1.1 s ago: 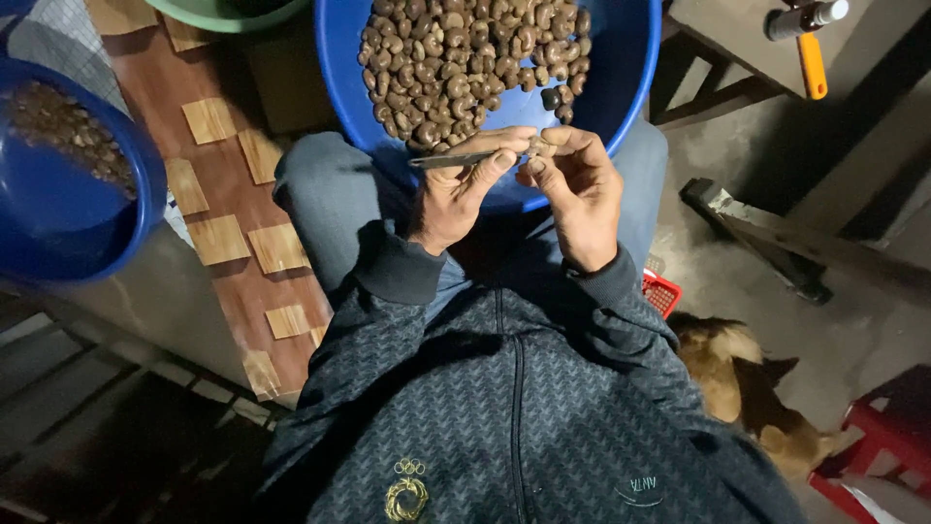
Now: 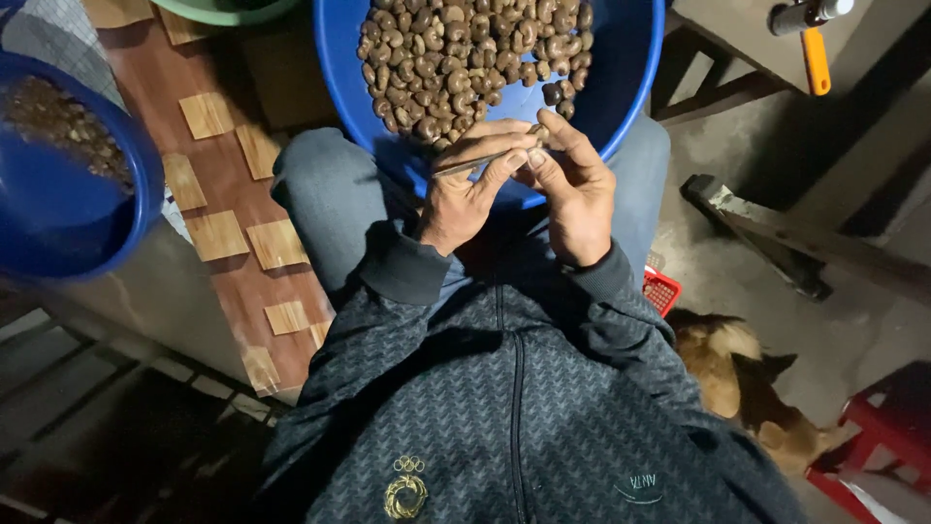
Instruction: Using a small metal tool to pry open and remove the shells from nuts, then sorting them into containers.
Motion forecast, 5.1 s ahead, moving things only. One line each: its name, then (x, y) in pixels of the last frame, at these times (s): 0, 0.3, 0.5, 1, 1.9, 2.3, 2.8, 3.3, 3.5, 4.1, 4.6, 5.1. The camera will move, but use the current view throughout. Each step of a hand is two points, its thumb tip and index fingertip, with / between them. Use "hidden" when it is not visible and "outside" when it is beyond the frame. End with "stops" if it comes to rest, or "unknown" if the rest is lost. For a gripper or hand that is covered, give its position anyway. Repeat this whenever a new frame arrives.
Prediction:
small metal knife: (477, 162) (469, 157) (466, 158) (441, 134) (410, 116) (434, 122) (436, 126) (468, 148) (462, 146) (463, 153) stops
cashew nut: hidden hidden hidden hidden hidden hidden (529, 115) (528, 152) (525, 151) (538, 147) stops
left hand: (523, 153)/(533, 139) (514, 149)/(527, 135) (516, 153)/(528, 141) (485, 131)/(497, 115) (450, 116)/(464, 97) (465, 116)/(479, 103) (477, 119)/(489, 108) (507, 149)/(523, 144) (504, 148)/(521, 138) (507, 150)/(524, 142) (508, 157)/(520, 148) (513, 163)/(524, 149)
right hand: (533, 152)/(544, 115) (529, 158)/(538, 124) (529, 162)/(536, 129) (694, 200)/(701, 188) (594, 111)/(592, 64) (547, 91)/(544, 68) (532, 119)/(531, 101) (515, 171)/(534, 134) (513, 170)/(527, 133) (528, 165)/(539, 126) (530, 175)/(535, 133) (532, 174)/(537, 133)

